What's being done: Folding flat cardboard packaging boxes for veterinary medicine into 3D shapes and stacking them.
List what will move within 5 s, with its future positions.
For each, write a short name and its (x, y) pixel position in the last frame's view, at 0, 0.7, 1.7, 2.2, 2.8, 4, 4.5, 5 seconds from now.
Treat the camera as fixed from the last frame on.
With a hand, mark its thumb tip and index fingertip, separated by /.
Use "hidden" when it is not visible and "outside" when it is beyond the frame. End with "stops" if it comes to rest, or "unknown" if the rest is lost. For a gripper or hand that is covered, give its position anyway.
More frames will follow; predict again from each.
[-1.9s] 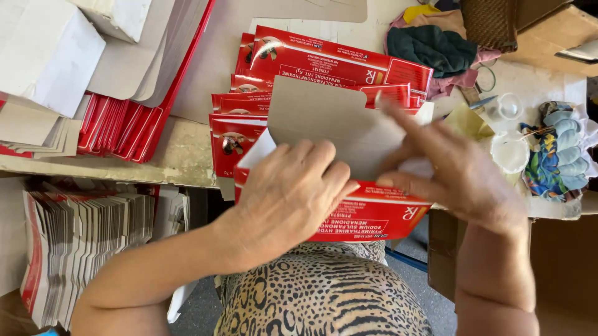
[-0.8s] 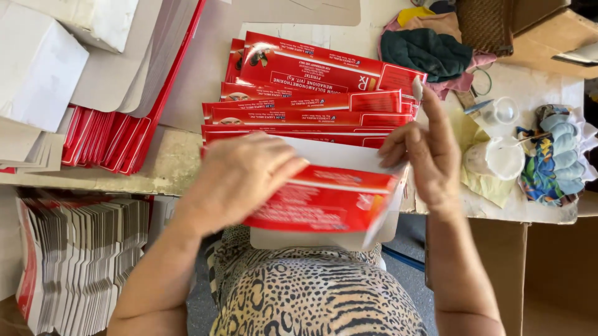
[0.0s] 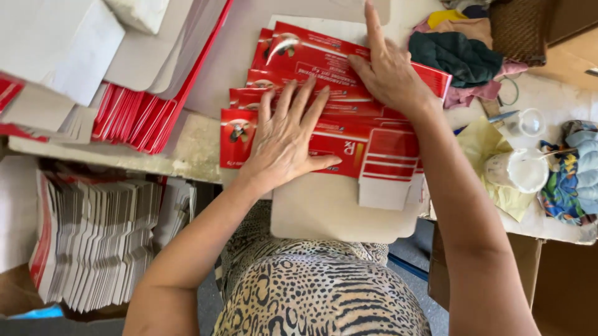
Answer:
red medicine carton: hidden outside (327, 128) (384, 151) (336, 161) (341, 150) stops
left hand: (335, 167)/(321, 92) (346, 157)/(328, 87) (306, 148)/(296, 111) (263, 100)/(248, 62) (248, 117)/(271, 95) (313, 158)/(264, 98) (313, 159)/(270, 97) (312, 157)/(264, 95)
right hand: (353, 64)/(373, 7) outside (455, 109)/(531, 59) (510, 142)/(596, 107) (418, 153)/(472, 97) (412, 132)/(472, 90) (494, 173)/(510, 181) (471, 130)/(477, 108)

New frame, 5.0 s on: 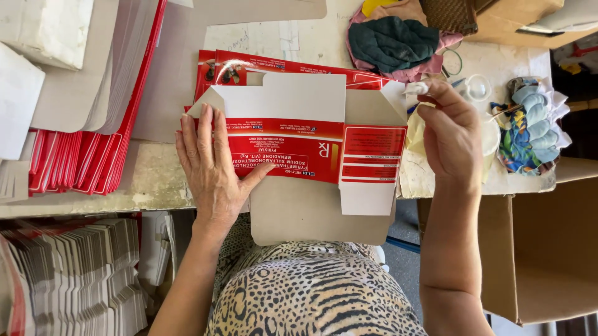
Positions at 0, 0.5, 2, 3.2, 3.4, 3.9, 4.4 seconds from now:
red medicine carton: (304, 151) (303, 154) (290, 153) (289, 175) (293, 186) (305, 197) (281, 165)
left hand: (277, 166)/(214, 115) (277, 168)/(218, 115) (270, 165)/(216, 146) (296, 158)/(287, 138) (318, 202)/(298, 198) (327, 191)/(303, 185) (265, 140)/(248, 125)
right hand: (422, 112)/(422, 90) (413, 108)/(416, 102) (232, 108)/(204, 106) (340, 194)/(349, 107) (336, 169)/(334, 68) (341, 152)/(315, 57) (343, 114)/(356, 75)

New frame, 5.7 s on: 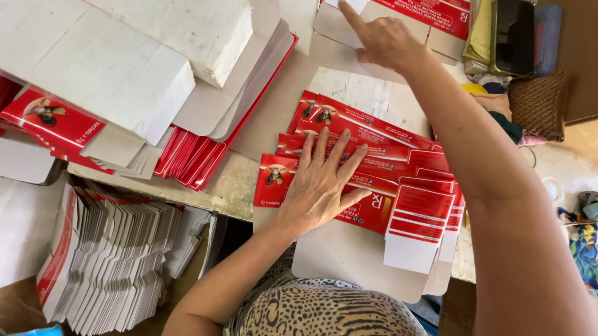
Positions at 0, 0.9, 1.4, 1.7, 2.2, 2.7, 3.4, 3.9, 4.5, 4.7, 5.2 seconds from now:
red medicine carton: (406, 19) (401, 17) (397, 23) (375, 146) (368, 124) (421, 224) (371, 223) (355, 225) (361, 208) (357, 209) (368, 212)
left hand: (369, 195)/(362, 145) (368, 196)/(359, 148) (366, 198)/(357, 149) (346, 199)/(340, 182) (350, 192)/(340, 169) (312, 163)/(304, 126) (291, 152)/(305, 147) (273, 172)/(303, 160) (307, 186)/(279, 127) (312, 167)/(297, 121) (350, 217)/(314, 161)
right hand: (361, 58)/(348, 3) (354, 49)/outside (384, 26)/outside (337, 222)/(303, 197) (454, 132)/(523, 93) (535, 245)/outside (446, 232)/(519, 189) (419, 213)/(499, 183) (414, 213)/(492, 191) (409, 208)/(484, 191) (437, 210)/(511, 187)

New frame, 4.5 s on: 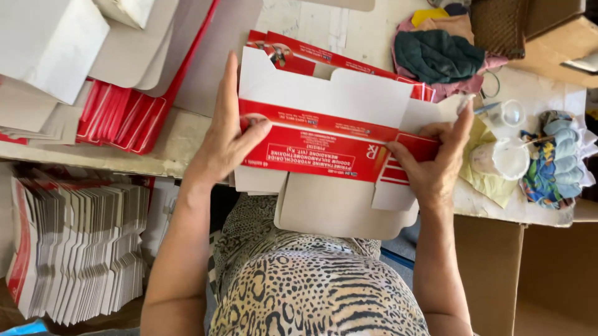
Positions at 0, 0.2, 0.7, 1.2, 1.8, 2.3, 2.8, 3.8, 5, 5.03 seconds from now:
red medicine carton: (332, 145) (328, 148) (340, 149) (340, 153) (342, 152) (335, 154) (347, 145) (366, 163) (379, 190) (377, 190)
left hand: (271, 128)/(228, 61) (276, 108)/(248, 52) (322, 158)/(274, 98) (321, 158)/(275, 98) (322, 156)/(275, 103) (319, 152)/(277, 119) (315, 154)/(273, 123) (345, 123)/(397, 84) (396, 195)/(375, 183) (394, 195)/(372, 183)
right hand: (389, 146)/(465, 108) (383, 142)/(457, 108) (411, 138)/(484, 100) (471, 140)/(457, 126) (468, 126)/(472, 117) (422, 115)/(417, 91) (306, 110)/(275, 98) (463, 156)/(554, 130) (431, 165)/(431, 76) (443, 157)/(449, 68)

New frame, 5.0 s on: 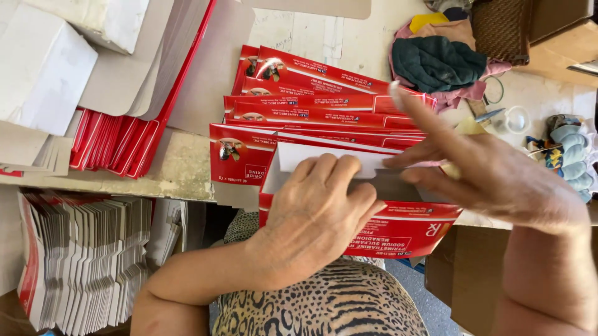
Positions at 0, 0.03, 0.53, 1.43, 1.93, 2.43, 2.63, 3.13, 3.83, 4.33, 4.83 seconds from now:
red medicine carton: (360, 205) (358, 204) (315, 165) (304, 191) (308, 182) hidden hidden hidden hidden hidden hidden
stack of folded red cartons: (322, 103) (322, 103) (322, 103) (311, 164) (315, 169) (333, 93) (344, 111) (308, 156) (321, 88) (269, 107) (244, 100)
green, pink and yellow rag bundle: (438, 62) (438, 62) (438, 62) (438, 62) (438, 62) (438, 62) (438, 62) (438, 62) (438, 62) (437, 24) (481, 73)
left hand: (378, 209)/(356, 198) (376, 209)/(354, 197) (308, 169)/(304, 89) (294, 193)/(294, 112) (288, 183)/(285, 117) (309, 106)/(275, 50) (312, 119)/(287, 74) (278, 152)/(256, 103) (285, 101)/(274, 52) (245, 150)/(223, 67) (243, 167)/(227, 25)
right hand: (412, 179)/(408, 89) (424, 170)/(425, 80) (373, 114)/(394, 68) (334, 192)/(323, 90) (347, 175)/(341, 69) (299, 72)/outside (323, 49)/outside (349, 157)/(363, 27) (408, 99)/outside (422, 42)/outside (456, 110)/(472, 65)

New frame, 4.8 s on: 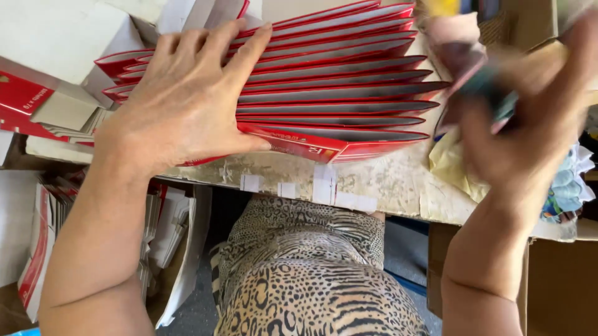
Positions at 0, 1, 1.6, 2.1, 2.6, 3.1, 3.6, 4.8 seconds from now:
stack of folded red cartons: (276, 89) (273, 99) (267, 109) (262, 104) (263, 101) (275, 110) (270, 103) (323, 96)
green, pink and yellow rag bundle: (477, 75) (376, 51) (403, 72) (403, 97) (384, 104) (390, 69) (436, 87) (436, 87)
left hand: (262, 161)/(261, 33) (262, 165)/(271, 47) (259, 166)/(278, 71) (260, 160)/(274, 89) (247, 149)/(270, 93) (250, 158)/(282, 98) (243, 149)/(277, 81) (255, 148)/(197, 63)
right hand: (457, 114)/(469, 70) (371, 81)/(349, 8) (331, 76)/(312, 27) (404, 86)/outside (366, 86)/(332, 26) (393, 41)/(377, 2) (445, 97)/outside (406, 133)/(448, 7)

